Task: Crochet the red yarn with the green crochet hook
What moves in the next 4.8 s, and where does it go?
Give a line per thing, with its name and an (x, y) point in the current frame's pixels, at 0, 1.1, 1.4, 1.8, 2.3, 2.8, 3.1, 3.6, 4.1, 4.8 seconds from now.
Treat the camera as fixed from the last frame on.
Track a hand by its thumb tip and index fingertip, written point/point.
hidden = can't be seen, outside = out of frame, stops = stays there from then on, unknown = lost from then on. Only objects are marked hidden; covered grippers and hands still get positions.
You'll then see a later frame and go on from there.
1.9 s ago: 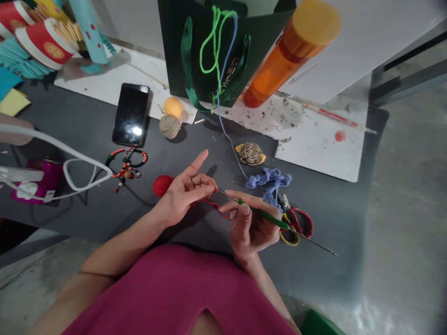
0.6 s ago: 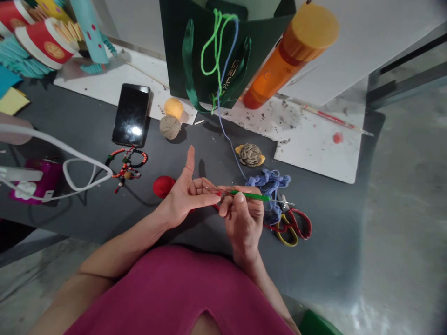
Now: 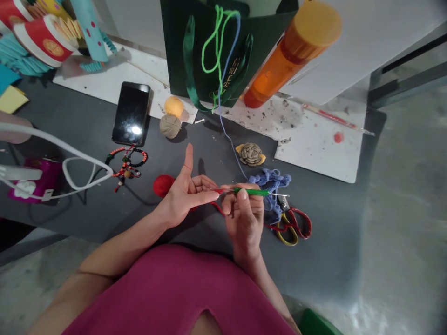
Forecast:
green crochet hook: (251, 192) (257, 190) (257, 190) (256, 194) (250, 209) (269, 200) (257, 194) (244, 213) (267, 197) (241, 217)
left hand: (221, 195)/(190, 147) (220, 195)/(192, 146) (220, 195)/(192, 147) (221, 193)/(191, 149) (222, 194)/(200, 159) (222, 194)/(204, 160) (223, 197)/(208, 157) (223, 194)/(202, 157) (220, 193)/(214, 160) (224, 194)/(210, 156)
right hand: (239, 189)/(236, 189) (245, 187)/(240, 189) (245, 188)/(241, 190) (241, 192)/(237, 192) (233, 202)/(231, 199) (256, 197)/(251, 198) (245, 192)/(238, 194) (225, 201)/(225, 198) (255, 194)/(247, 195) (222, 200)/(221, 196)

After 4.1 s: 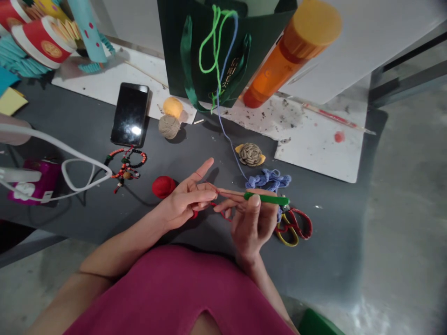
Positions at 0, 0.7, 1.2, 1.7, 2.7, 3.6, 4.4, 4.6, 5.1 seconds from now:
green crochet hook: (266, 198) (240, 218) (266, 206) (249, 203) (266, 195) (239, 218) (269, 206) (265, 194) (258, 193)
left hand: (219, 194)/(213, 161) (223, 195)/(210, 157) (221, 195)/(217, 164) (224, 198)/(226, 169) (218, 194)/(228, 177) (221, 194)/(220, 164) (219, 194)/(226, 172) (219, 197)/(230, 179) (226, 201)/(229, 176)
right hand: (254, 195)/(247, 196) (221, 201)/(220, 198) (248, 202)/(244, 199) (235, 198)/(232, 196) (257, 192)/(247, 196) (219, 202)/(220, 199) (253, 202)/(248, 200) (256, 193)/(245, 197) (247, 192)/(240, 191)

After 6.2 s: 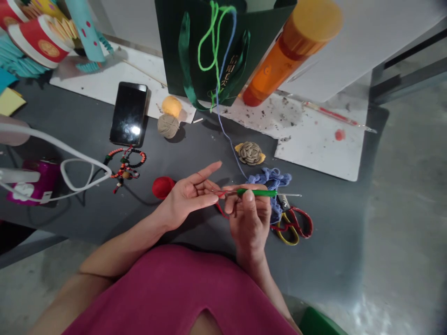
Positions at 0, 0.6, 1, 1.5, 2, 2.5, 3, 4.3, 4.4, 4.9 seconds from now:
green crochet hook: (257, 193) (262, 189) (254, 194) (240, 214) (262, 203) (248, 195) (257, 188) (241, 187) (241, 187) (255, 184)
left hand: (222, 198)/(223, 164) (221, 197)/(221, 166) (222, 195)/(216, 159) (221, 194)/(215, 160) (218, 193)/(218, 164) (223, 199)/(227, 170) (224, 199)/(226, 173) (225, 203)/(223, 168) stops
right hand: (247, 191)/(242, 191) (253, 187)/(248, 189) (240, 191)/(236, 193) (220, 201)/(219, 194) (247, 198)/(243, 198) (243, 189)/(235, 191) (249, 186)/(242, 186) (232, 186)/(224, 190) (231, 186)/(224, 190) (249, 182)/(242, 184)

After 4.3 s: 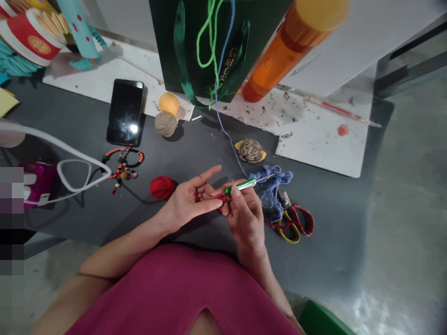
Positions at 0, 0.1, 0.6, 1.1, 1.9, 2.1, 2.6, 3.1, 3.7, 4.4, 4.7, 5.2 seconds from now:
green crochet hook: (241, 186) (241, 186) (255, 183) (259, 184) (258, 184) (258, 184) (258, 184) (258, 185) (257, 186) (268, 196) (269, 191) (261, 193)
red yarn crochet piece: (219, 197) (219, 197) (216, 196) (208, 189) (206, 190) (206, 191) (205, 191) (205, 191) (203, 192) (207, 195) stops
left hand: (225, 203)/(222, 167) (225, 203)/(222, 167) (223, 199)/(220, 169) (219, 191)/(219, 172) (216, 193)/(218, 187) (216, 193)/(220, 178) (217, 195)/(222, 182) (215, 195)/(220, 187) (215, 197)/(222, 179) (216, 202)/(222, 170) stops
right hand: (231, 185)/(224, 189) (231, 185)/(224, 189) (250, 182)/(242, 183) (251, 181)/(244, 185) (250, 180)/(242, 185) (250, 181)/(242, 185) (249, 181)/(241, 186) (249, 182)/(240, 188) (247, 185)/(241, 192) (247, 196)/(239, 196) (254, 191)/(245, 194) (246, 193)/(239, 195)

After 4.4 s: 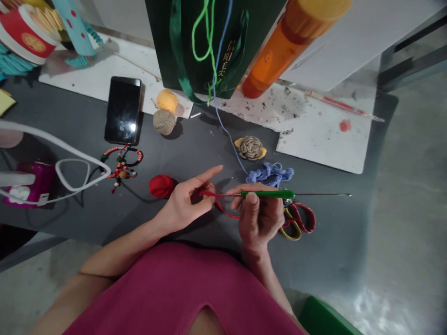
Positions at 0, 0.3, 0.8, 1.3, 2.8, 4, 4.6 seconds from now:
green crochet hook: (267, 194) (268, 188) (261, 191) (260, 191) (255, 206) (245, 184) (242, 185)
left hand: (215, 200)/(221, 168) (217, 199)/(221, 169) (217, 201)/(222, 168) (216, 201)/(223, 169) (217, 197)/(222, 167) (218, 193)/(221, 167) (219, 190)/(218, 161)
right hand: (246, 193)/(239, 193) (253, 188)/(245, 192) (245, 190)/(239, 192) (241, 191)/(237, 194) (231, 202)/(227, 197) (227, 185)/(223, 184) (224, 185)/(218, 182)

